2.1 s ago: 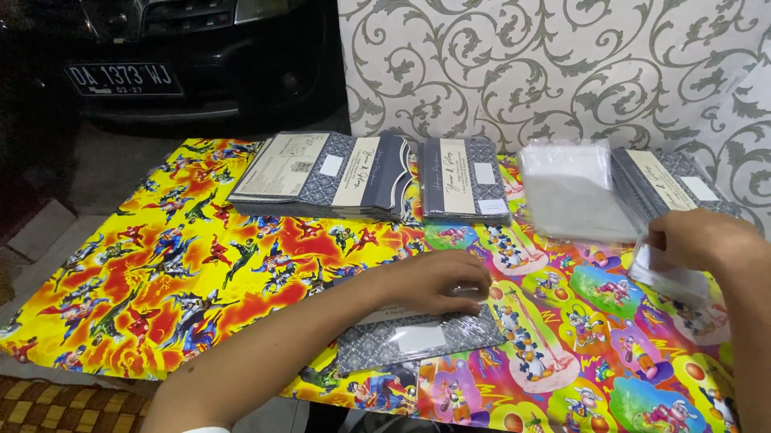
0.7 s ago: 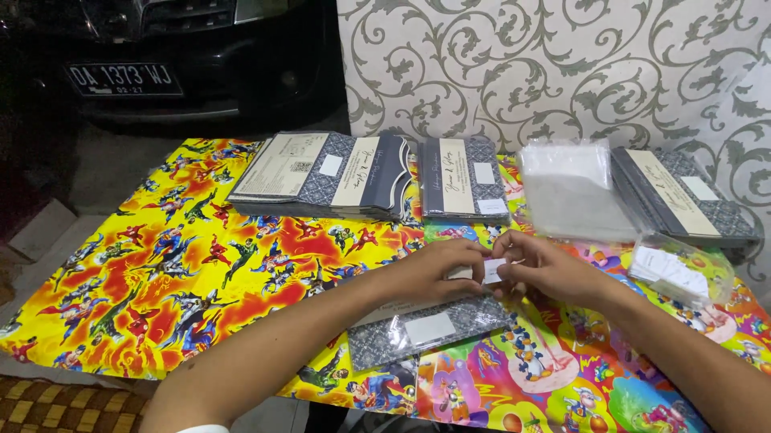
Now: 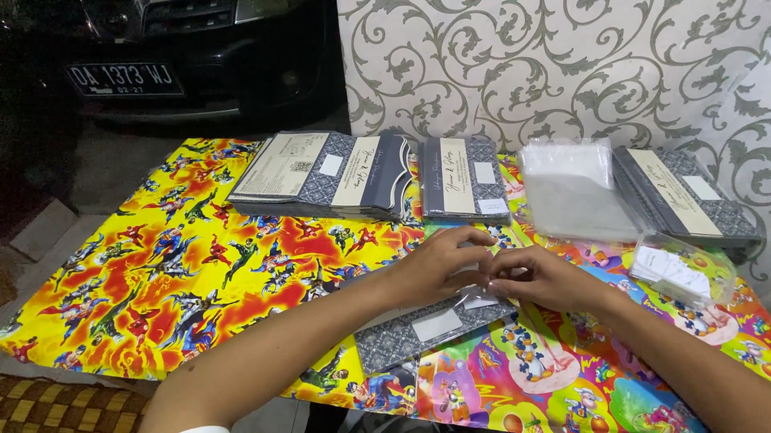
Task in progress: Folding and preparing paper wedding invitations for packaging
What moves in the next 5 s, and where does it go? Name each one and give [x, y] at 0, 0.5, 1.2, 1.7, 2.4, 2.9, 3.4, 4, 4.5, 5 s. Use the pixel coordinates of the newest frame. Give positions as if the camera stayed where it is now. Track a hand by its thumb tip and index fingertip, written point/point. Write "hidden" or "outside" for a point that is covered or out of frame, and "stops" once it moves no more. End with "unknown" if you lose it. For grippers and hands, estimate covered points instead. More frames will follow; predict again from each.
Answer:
navy and cream invitation in clear sleeve: [428, 310] [427, 311] [427, 310] [438, 306] [444, 296] stops
left hand: [489, 280]/[482, 274] [486, 274]/[482, 272] [484, 296]/[474, 284] [485, 306]/[491, 287] [479, 304]/[497, 275] [480, 304]/[494, 272] [479, 301]/[490, 270] [484, 312]/[490, 270] [482, 326]/[487, 273] [480, 327]/[489, 271]
right hand: [490, 287]/[481, 286] [488, 296]/[475, 299] [501, 265]/[496, 249] [504, 267]/[494, 244] [504, 260]/[490, 249] [500, 285]/[483, 257] [502, 300]/[481, 256] [505, 312]/[476, 259] [506, 324]/[470, 258] [501, 299]/[477, 257]

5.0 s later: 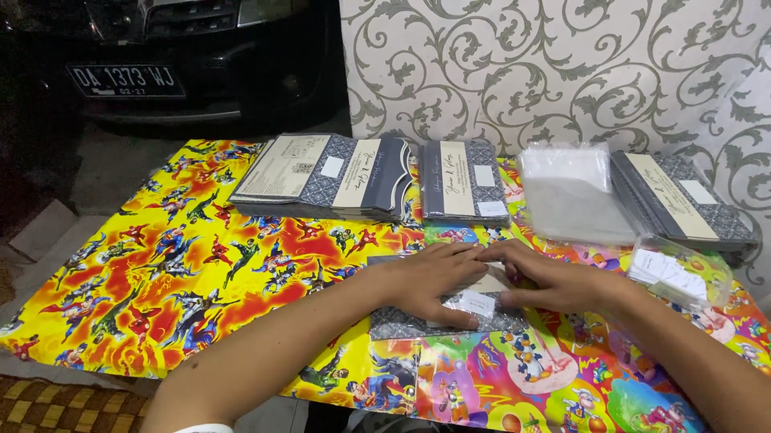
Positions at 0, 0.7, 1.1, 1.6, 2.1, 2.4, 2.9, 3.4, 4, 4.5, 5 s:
navy and cream invitation in clear sleeve: [445, 296] [443, 297] [443, 297] [442, 296] [442, 295] [442, 294] [443, 296] [442, 295] [439, 291] [444, 275] [426, 302]
small white paper tag: [478, 304] [478, 304] [478, 304] [478, 304] [478, 304] [478, 304] [478, 304] [478, 304] [481, 294] [491, 274] [487, 290]
left hand: [479, 327]/[487, 272] [481, 327]/[501, 287] [484, 329]/[506, 286] [483, 315]/[481, 272] [486, 287]/[480, 265] [487, 290]/[481, 265] [486, 292]/[481, 266] [466, 266]/[448, 244] [450, 232]/[431, 247] [434, 230]/[451, 233] [424, 224]/[446, 223]
right hand: [500, 300]/[476, 258] [500, 322]/[469, 271] [506, 330]/[473, 267] [510, 333]/[474, 257] [512, 330]/[477, 251] [508, 330]/[475, 250] [509, 330]/[474, 251] [510, 330]/[477, 255] [513, 268]/[488, 238] [501, 261]/[486, 244] [496, 266]/[481, 250]

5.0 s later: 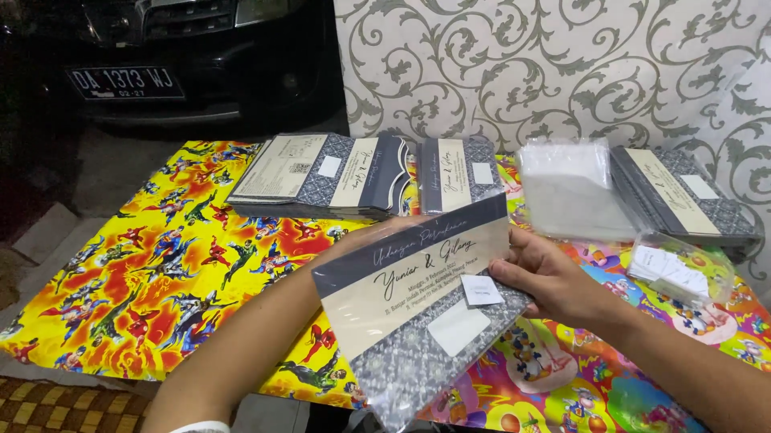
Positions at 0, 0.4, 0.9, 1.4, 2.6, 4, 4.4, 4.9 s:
navy and cream invitation in clear sleeve: [424, 301] [367, 385] [414, 394] [440, 210] [442, 180] [451, 177] stops
small white paper tag: [481, 290] [453, 388] [467, 427] [468, 254] [472, 189] [473, 146] [470, 154] [473, 154]
left hand: [422, 222]/[444, 221] [437, 219]/[443, 245] [439, 220]/[444, 256] [430, 232]/[445, 267] [451, 226]/[442, 207] [437, 229]/[438, 214] [432, 220]/[433, 212] [422, 211]/[430, 210]
right hand: [493, 264]/[477, 248] [459, 342]/[426, 311] [472, 398]/[419, 359] [488, 246]/[475, 230] [491, 210]/[482, 200] [502, 213]/[501, 187] [495, 209]/[492, 197] [491, 212]/[486, 203]

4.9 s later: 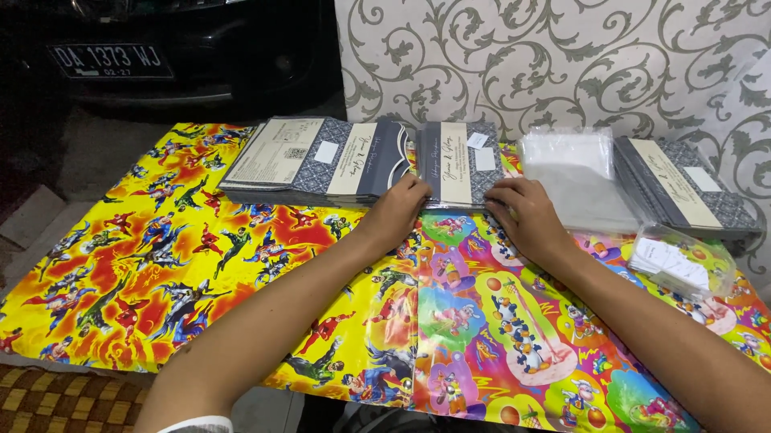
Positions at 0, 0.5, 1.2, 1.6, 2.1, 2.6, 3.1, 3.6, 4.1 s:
navy and cream foldable paper invitation: [317, 155] [317, 155] [317, 155] [318, 156] [329, 147] [493, 148] [451, 230] [440, 240] [431, 260]
left hand: [422, 199]/[431, 199] [427, 204]/[429, 205] [400, 190]/[380, 169] [396, 181]/[380, 166] [397, 136]/[401, 131] [335, 91]/[347, 78] [388, 150]/[391, 147] [390, 158]/[389, 149] [410, 205]/[404, 174]
right hand: [492, 201]/[487, 192] [489, 209]/[485, 197] [484, 213]/[484, 194] [484, 212]/[483, 194] [486, 212]/[486, 192] [496, 211]/[504, 195] [489, 211]/[493, 177] [475, 245]/[468, 218] [479, 268]/[456, 255]

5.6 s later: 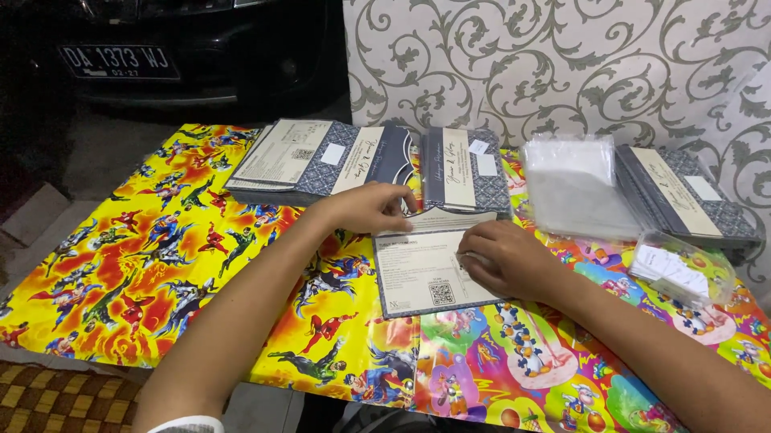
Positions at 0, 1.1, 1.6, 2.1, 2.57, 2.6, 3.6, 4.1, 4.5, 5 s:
navy and cream foldable paper invitation: [438, 261] [442, 263] [450, 267] [452, 274] [454, 275] [454, 275] [452, 276] [458, 283] stops
left hand: [409, 230]/[413, 216] [427, 292]/[419, 265] [432, 302]/[414, 276] [424, 341]/[403, 297] [424, 340]/[415, 286] [423, 340]/[415, 286] [422, 339]/[417, 288] [418, 332]/[418, 289] [452, 326]/[430, 285] [387, 315]/[380, 282]
right hand: [468, 269]/[458, 255] [462, 275]/[459, 259] [440, 305]/[465, 315] [434, 326]/[467, 336] [434, 324]/[471, 341] [434, 324]/[471, 341] [531, 296]/[571, 287] [481, 299]/[507, 314] [451, 323]/[467, 320] [455, 322]/[468, 320]

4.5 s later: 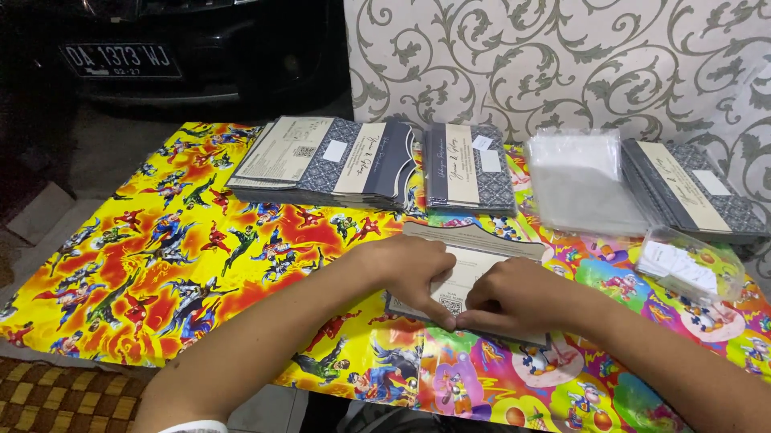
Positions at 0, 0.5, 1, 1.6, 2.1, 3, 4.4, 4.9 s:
left hand: [455, 324]/[433, 283] [391, 313]/[383, 280] [431, 321]/[419, 287] [448, 325]/[422, 293] [402, 321]/[415, 289] [401, 320]/[420, 289] [442, 256]/[440, 245] [446, 254]/[454, 240]
right hand: [455, 321]/[471, 318] [459, 320]/[472, 318] [459, 323]/[474, 320] [454, 323]/[483, 323] [515, 339]/[536, 339] [477, 253]/[498, 208] [471, 267]/[468, 254] [469, 267]/[464, 253]

